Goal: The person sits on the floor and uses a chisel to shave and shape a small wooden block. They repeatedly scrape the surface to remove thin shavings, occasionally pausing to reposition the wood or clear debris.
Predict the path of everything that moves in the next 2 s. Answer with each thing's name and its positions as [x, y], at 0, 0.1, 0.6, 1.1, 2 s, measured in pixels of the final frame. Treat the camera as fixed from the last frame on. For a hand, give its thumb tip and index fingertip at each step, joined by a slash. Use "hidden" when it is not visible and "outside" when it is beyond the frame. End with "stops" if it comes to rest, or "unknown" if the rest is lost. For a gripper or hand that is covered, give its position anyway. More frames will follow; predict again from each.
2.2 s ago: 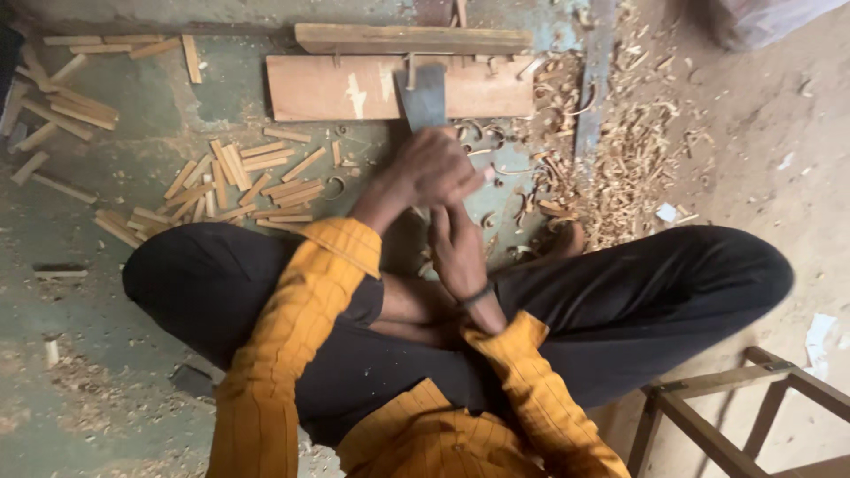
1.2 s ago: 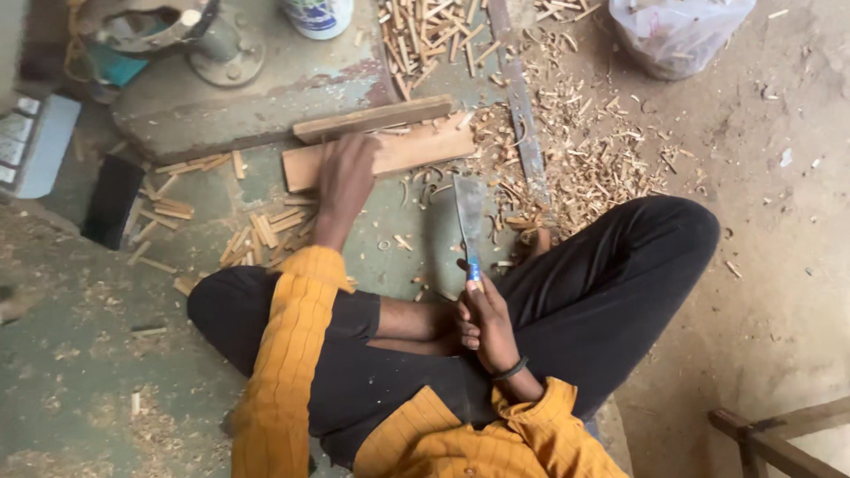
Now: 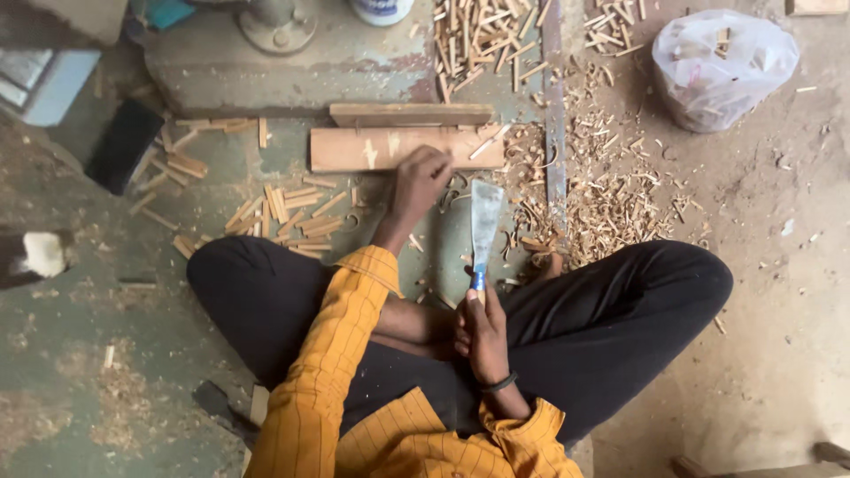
wide-blade chisel with blue collar: [483, 232] [484, 232] [433, 199] [426, 193] [425, 186]
left hand: [443, 155]/[442, 149] [428, 150]/[426, 144] [440, 218]/[435, 232] [436, 225]/[446, 242] [438, 215]/[441, 243]
right hand: [473, 295]/[469, 272] [472, 296]/[471, 272] [441, 264]/[451, 231] [438, 267]/[449, 237] [434, 251]/[444, 223]

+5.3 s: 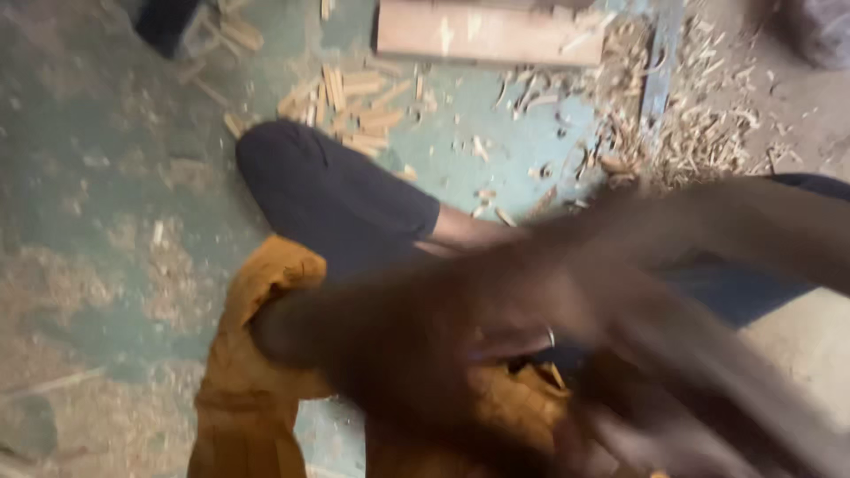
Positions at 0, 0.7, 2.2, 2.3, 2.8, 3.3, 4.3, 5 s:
wide-blade chisel with blue collar: hidden [424, 358] [740, 230] [803, 222] [561, 125] [498, 114] [498, 98] [503, 113]
left hand: [484, 323]/[523, 291] [390, 92]/[384, 80] [488, 68]/[484, 48] [494, 72]/[487, 40] [490, 72]/[470, 36] [501, 146]/[511, 159] [508, 132]/[512, 158] [508, 151]/[518, 174]

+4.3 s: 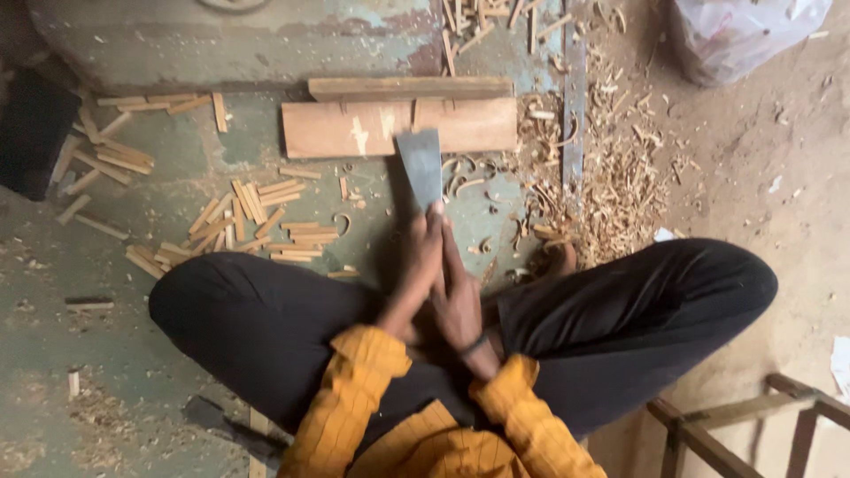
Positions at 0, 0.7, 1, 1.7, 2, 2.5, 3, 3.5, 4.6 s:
wide-blade chisel with blue collar: [422, 170] [430, 190] [426, 185] [443, 143] [429, 183] [423, 162] [477, 180] [651, 230] [426, 193]
left hand: [438, 200]/[446, 219] [441, 219]/[455, 236] [437, 214]/[450, 233] [448, 177]/[443, 179] [444, 204]/[454, 212] [439, 182]/[448, 200] [410, 154]/[419, 162] [402, 135]/[405, 144] [438, 231]/[459, 246]
right hand: [434, 261]/[449, 221] [444, 281]/[455, 238] [440, 276]/[452, 234] [436, 246]/[457, 202] [439, 271]/[454, 229] [433, 249]/[448, 201] [488, 270]/[492, 231] [620, 324]/[630, 280] [451, 281]/[456, 240]

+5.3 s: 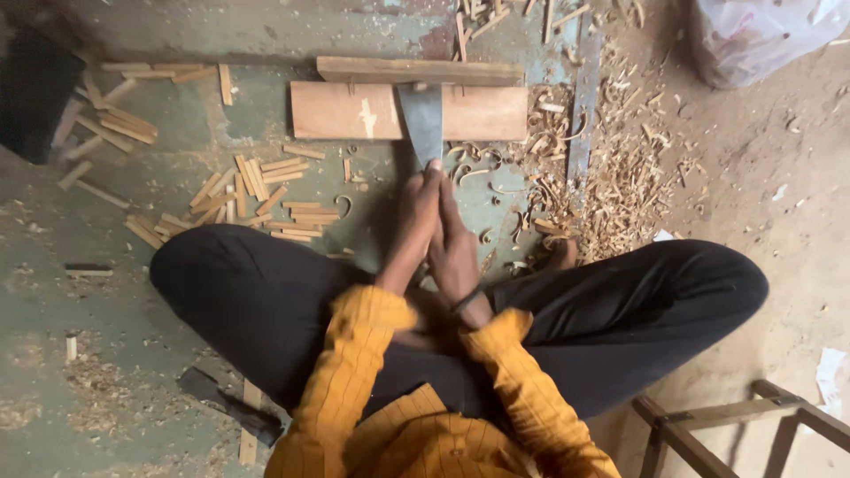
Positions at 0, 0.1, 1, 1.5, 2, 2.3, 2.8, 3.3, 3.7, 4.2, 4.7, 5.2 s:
wide-blade chisel with blue collar: [424, 127] [423, 122] [434, 163] [467, 143] [640, 221] [737, 278] [738, 266] [735, 280] [760, 281] [758, 274] [744, 262] [437, 182]
small thin wooden stick: [423, 103] [423, 103] [423, 103] [423, 103] [422, 94] [435, 95] outside hidden hidden hidden hidden hidden
small thin wooden stick: hidden hidden hidden hidden hidden hidden hidden hidden hidden [436, 94] [414, 95] [424, 102]
left hand: [434, 173]/[446, 201] [434, 159]/[445, 185] [444, 195]/[461, 218] [464, 182]/[458, 201] [425, 107]/[415, 101] [423, 115]/[418, 107] outside [242, 144]/[242, 131] [269, 152]/[266, 143] [439, 111]/[440, 95] [420, 107]/[415, 98] [447, 228]/[464, 234]
right hand: [430, 234]/[446, 189] [432, 224]/[447, 182] [439, 255]/[457, 209] [447, 239]/[463, 196] [592, 326]/[632, 284] [655, 356]/[700, 328] [658, 346]/[694, 315] [677, 342]/[710, 313] [684, 351]/[718, 324] [675, 356]/[711, 326] [671, 348]/[708, 315] [452, 272]/[466, 235]

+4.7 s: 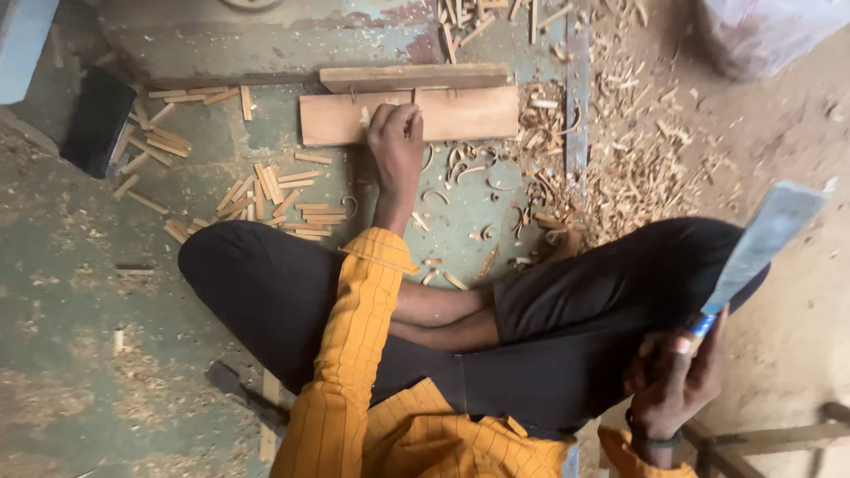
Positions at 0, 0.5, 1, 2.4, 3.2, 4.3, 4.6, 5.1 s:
wide-blade chisel with blue collar: [757, 246] [439, 183] [432, 169] [433, 163] [444, 166] [437, 163] [431, 125] [478, 163]
left hand: [421, 114]/[416, 107] [449, 227]/[468, 234] [442, 219]/[459, 220] [445, 201]/[461, 213] [456, 198]/[468, 211] [450, 196]/[465, 215] [448, 151]/[453, 180] [484, 197]/[484, 219]
right hand: [684, 341]/[725, 305] [455, 268]/[468, 233] [441, 255]/[454, 216] [439, 249]/[455, 207] [446, 253]/[463, 214] [440, 248]/[458, 206] [431, 204]/[451, 160] [469, 250]/[485, 213]

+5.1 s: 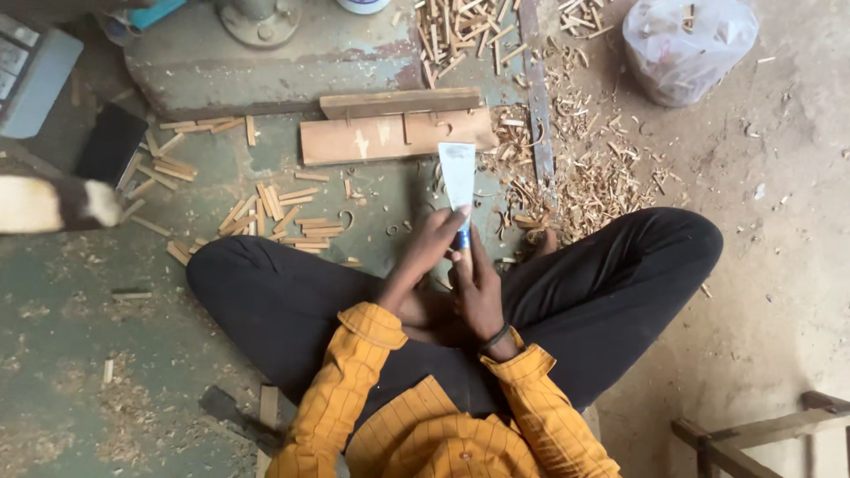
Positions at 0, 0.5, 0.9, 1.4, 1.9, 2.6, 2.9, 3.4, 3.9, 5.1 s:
wide-blade chisel with blue collar: [458, 179] [419, 177] [419, 177] [416, 149] [474, 183] [467, 184] [468, 185] [449, 186] [424, 182] [472, 186]
left hand: [466, 209]/[467, 232] [428, 209]/[442, 213] [432, 205]/[441, 212] [417, 165]/[429, 184] [409, 124]/[401, 126] [402, 143]/[394, 132] [406, 157]/[388, 131] [401, 173]/[388, 151] [434, 217]/[455, 233] [419, 175]/[422, 159]
right hand: [457, 256]/[468, 224] [432, 252]/[441, 212] [431, 247]/[442, 205] [428, 218]/[438, 184] [475, 256]/[476, 229] [468, 257]/[471, 231] [469, 257]/[472, 232] [454, 257]/[469, 223] [440, 256]/[447, 218] [476, 261]/[481, 232]

